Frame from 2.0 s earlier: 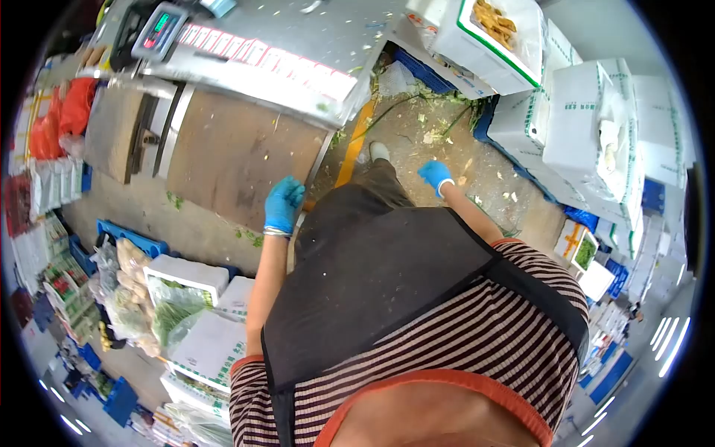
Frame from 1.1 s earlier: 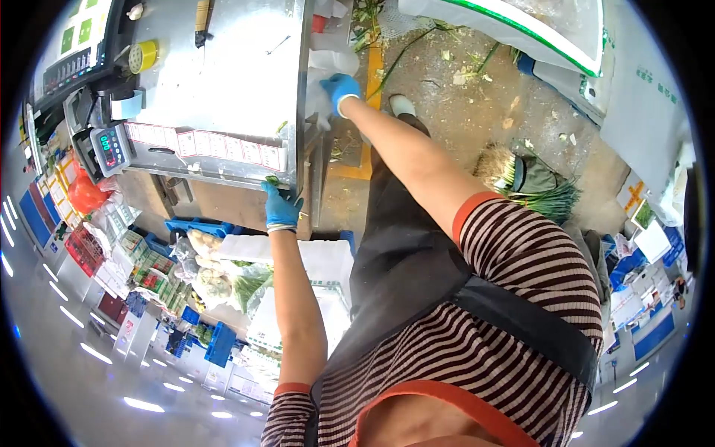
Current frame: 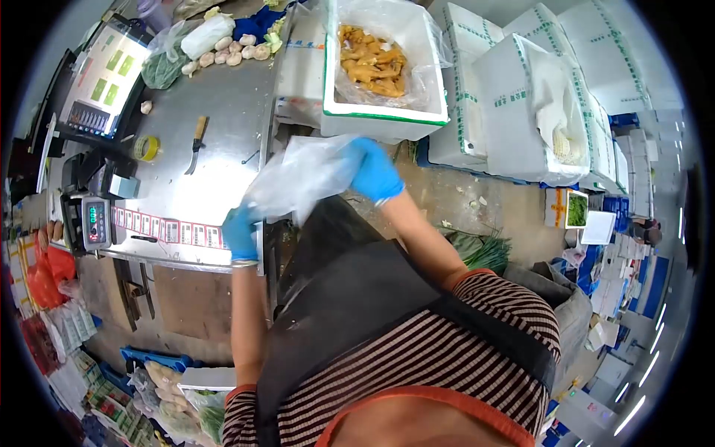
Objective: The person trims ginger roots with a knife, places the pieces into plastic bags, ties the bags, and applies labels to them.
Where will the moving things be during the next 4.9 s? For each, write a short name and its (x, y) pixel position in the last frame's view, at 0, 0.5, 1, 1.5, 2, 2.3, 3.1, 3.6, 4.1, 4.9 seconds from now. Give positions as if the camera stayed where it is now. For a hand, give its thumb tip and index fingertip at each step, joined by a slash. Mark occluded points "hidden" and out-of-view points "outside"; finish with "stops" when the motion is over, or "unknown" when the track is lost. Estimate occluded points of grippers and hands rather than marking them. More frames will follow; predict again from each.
translucent plastic bag: (302, 177) (292, 161) (314, 137) (295, 132) (278, 154) (249, 128) (230, 130) (246, 142) (236, 150) (234, 141)
large branched ginger root: (374, 74) (374, 74) (374, 74) (374, 74) (374, 74) (362, 73) (292, 79) (243, 131) (244, 146) (244, 146)
large knobby ginger root: hidden hidden hidden hidden hidden hidden hidden hidden (358, 37) (368, 50)
left hand: (257, 204)/(257, 210) (276, 130)/(267, 121) (309, 92)/(298, 87) (283, 93)/(278, 92) (261, 131)/(256, 128) (251, 122)/(253, 117) (221, 135)/(199, 135) (257, 181)/(253, 178) (237, 158)/(242, 154) (239, 153)/(242, 148)
right hand: (339, 150)/(325, 149) (363, 60)/(360, 57) (388, 52)/(387, 63) (386, 57)/(385, 64) (401, 15)/(400, 15) (375, 70)/(356, 55) (318, 44)/(306, 57) (250, 122)/(250, 134) (242, 108)/(245, 103) (361, 58)/(349, 53)

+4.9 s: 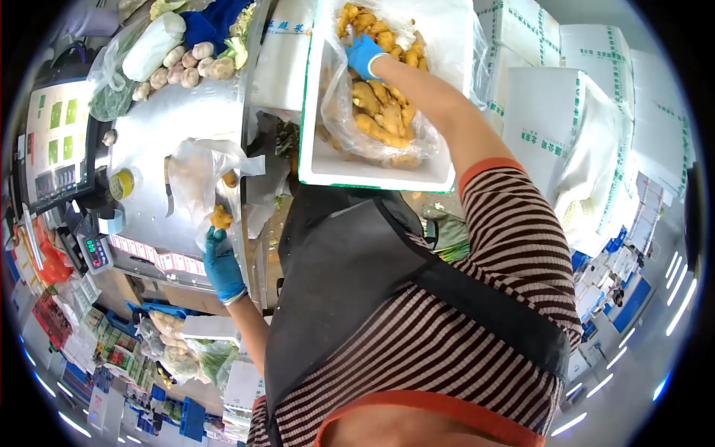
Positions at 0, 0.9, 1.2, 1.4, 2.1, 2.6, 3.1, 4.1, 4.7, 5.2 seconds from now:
translucent plastic bag: (207, 184) (200, 184) (194, 183) (185, 205) (204, 325) (224, 308) stops
curved knife with wooden handle: (169, 188) (169, 188) (169, 188) (169, 188) (169, 188) (169, 188) (160, 176) (411, 66) (410, 52) (355, 21)
large branched ginger root: (221, 201) (221, 201) (210, 201) (196, 214) (212, 321) hidden hidden hidden hidden hidden
large knobby ginger root: (374, 54) (250, 217) hidden hidden hidden hidden hidden hidden hidden hidden
long finger-shaped ginger piece: hidden hidden hidden hidden hidden hidden hidden hidden (407, 79) (335, 118)
left hand: (211, 242)/(213, 229) (182, 254)/(180, 233) (173, 261)/(174, 241) (152, 284)/(154, 266) (202, 365)/(199, 358) (245, 332)/(244, 330) (165, 287)/(158, 281) (365, 127)/(370, 119) (368, 113)/(372, 106) (353, 114)/(356, 107)
right hand: (364, 66)/(348, 55) (221, 201)/(229, 224) (185, 177)/(191, 179) (178, 191)/(176, 176) (171, 312)/(175, 315) (163, 256)/(159, 249) (171, 185)/(165, 181) (399, 76)/(405, 65) (397, 67)/(402, 74) (343, 23)/(345, 29)

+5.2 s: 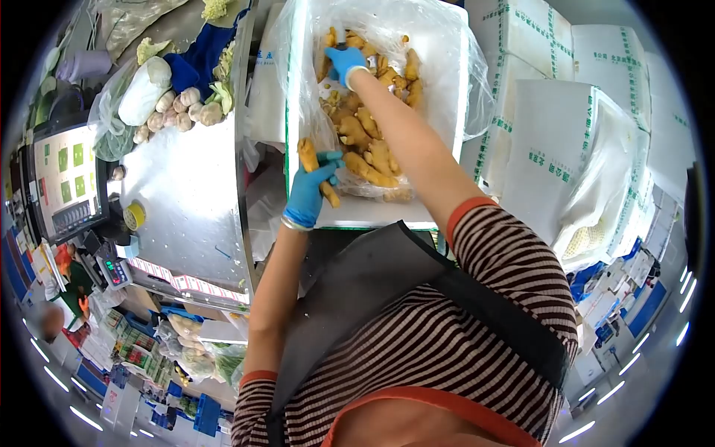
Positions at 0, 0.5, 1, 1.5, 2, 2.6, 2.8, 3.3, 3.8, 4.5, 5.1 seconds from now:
curved knife with wooden handle: (342, 47) (401, 76) (361, 102) (266, 200) (323, 166) (369, 137) (329, 133) (316, 170) (404, 152) (410, 61) (425, 87)
long finger-shaped ginger piece: (316, 171) (323, 170) (308, 169) (248, 236) (273, 124) (263, 117) (249, 149) (300, 193) (284, 185) (274, 137) (250, 181)
short knobby ginger piece: (353, 47) (384, 90) (325, 148) (235, 219) (273, 120) (273, 120) (273, 120) (273, 120) (273, 120) (275, 115) (247, 161)
small ginger piece: hidden hidden hidden hidden hidden hidden hidden (391, 80) (391, 80) (399, 58) (384, 85)
left hand: (333, 166)/(338, 156) (341, 165)/(345, 147) (316, 170)/(326, 145) (245, 224)/(256, 212) (284, 128)/(281, 122) (268, 110)/(269, 98) (259, 143)/(266, 132) (316, 188)/(316, 182) (299, 178)/(313, 168) (277, 123)/(280, 124) (263, 173)/(261, 147)
right hand: (327, 52)/(332, 57) (385, 89)/(367, 84) (340, 128)/(340, 124) (267, 212)/(263, 198) (311, 179)/(314, 168) (357, 147)/(355, 139) (333, 140)/(320, 121) (331, 162)/(314, 139) (398, 156)/(395, 151) (404, 73)/(409, 74) (398, 93)/(402, 88)

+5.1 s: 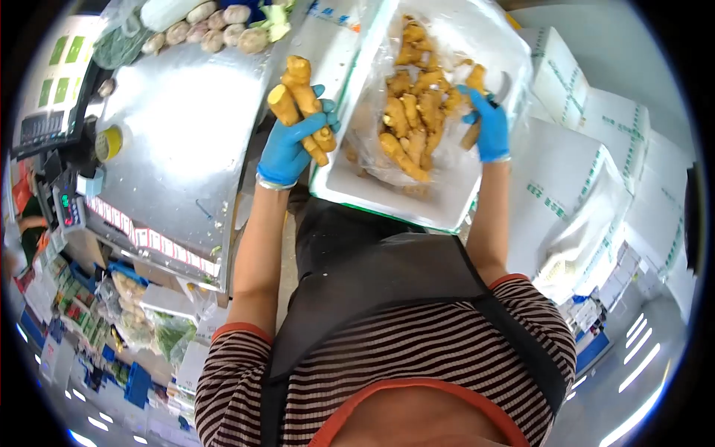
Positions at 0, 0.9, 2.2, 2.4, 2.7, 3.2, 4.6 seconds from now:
translucent plastic bag: (199, 302) (199, 302) (199, 302) (199, 302) (183, 293) (152, 383) (177, 212)
curved knife with wooden handle: (495, 98) (163, 293) (168, 175) (170, 164) (146, 216) (132, 244) (132, 244)
long finger-shaped ginger piece: (296, 123) (210, 311) hidden hidden hidden hidden hidden
short knobby ginger piece: (306, 98) (194, 301) hidden hidden hidden hidden hidden
small ginger piece: (475, 82) (197, 333) hidden hidden hidden hidden hidden
left hand: (322, 118)/(321, 90) (202, 307)/(203, 291) (201, 324)/(200, 318) (201, 324)/(204, 331) (198, 308)/(202, 309) (143, 383)/(145, 376) (180, 247)/(178, 238)
right hand: (469, 93)/(468, 91) (186, 274)/(184, 260) (166, 207)/(154, 186) (189, 166)/(167, 143) (166, 210)/(141, 200) (151, 316)/(138, 295) (168, 161)/(176, 154)

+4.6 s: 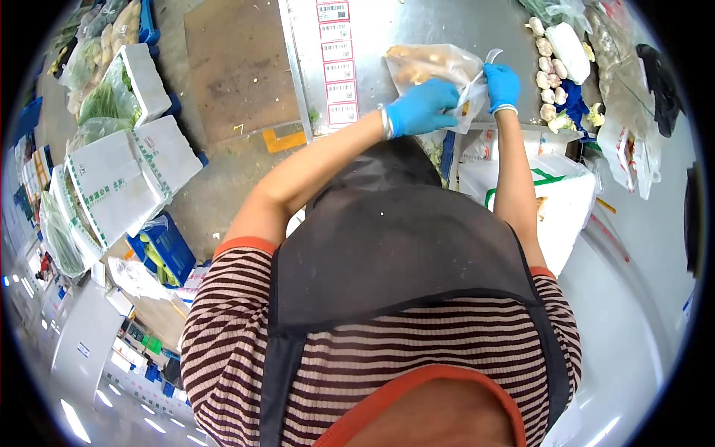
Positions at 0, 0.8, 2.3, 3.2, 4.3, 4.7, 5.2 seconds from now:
translucent plastic bag: (436, 78) (426, 70) (433, 69) (433, 69) (430, 69) (353, 73) (135, 95)
red-bordered barcode label: (343, 114) (343, 114) (353, 113) (359, 102) (448, 48) (319, 29) (93, 107)
left hand: (456, 113)/(453, 104) (454, 113)/(445, 101) (344, 119)/(344, 114) (347, 112)/(348, 108) (429, 84)/(420, 84) (303, 67)/(299, 69) (100, 112)/(101, 116)
right hand: (485, 69)/(484, 71) (464, 100)/(463, 98) (360, 105)/(360, 85) (370, 87)/(372, 87) (441, 57)/(458, 22) (421, 3)/outside (215, 67)/(218, 41)

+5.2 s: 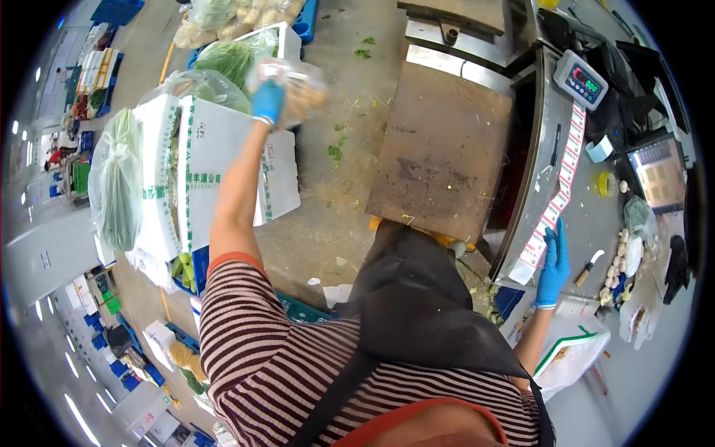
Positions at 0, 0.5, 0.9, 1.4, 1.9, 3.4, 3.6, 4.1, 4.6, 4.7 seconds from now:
translucent plastic bag: (290, 92) (255, 91) (255, 91) (255, 91) (255, 91) (255, 91) (255, 91) (255, 91) hidden hidden
translucent plastic bag: hidden hidden hidden (524, 276) (521, 271) (548, 355) (557, 351) (550, 365) hidden hidden
left hand: (282, 88)/(277, 93) (396, 139)/(392, 141) (494, 273)/(492, 270) (512, 251)/(499, 246) (509, 252)/(493, 245) (545, 339)/(543, 335) (562, 318)/(562, 312) (540, 311)/(556, 308) (545, 297)/(553, 299) (544, 297)/(553, 299)
right hand: (552, 241)/(561, 223) (517, 277)/(526, 259) (493, 320)/(492, 320) (523, 295)/(522, 291) (520, 267)/(516, 265) (548, 369)/(548, 361) (560, 374)/(561, 368) (542, 362)/(539, 362) (546, 365)/(542, 367) (547, 365)/(543, 367)

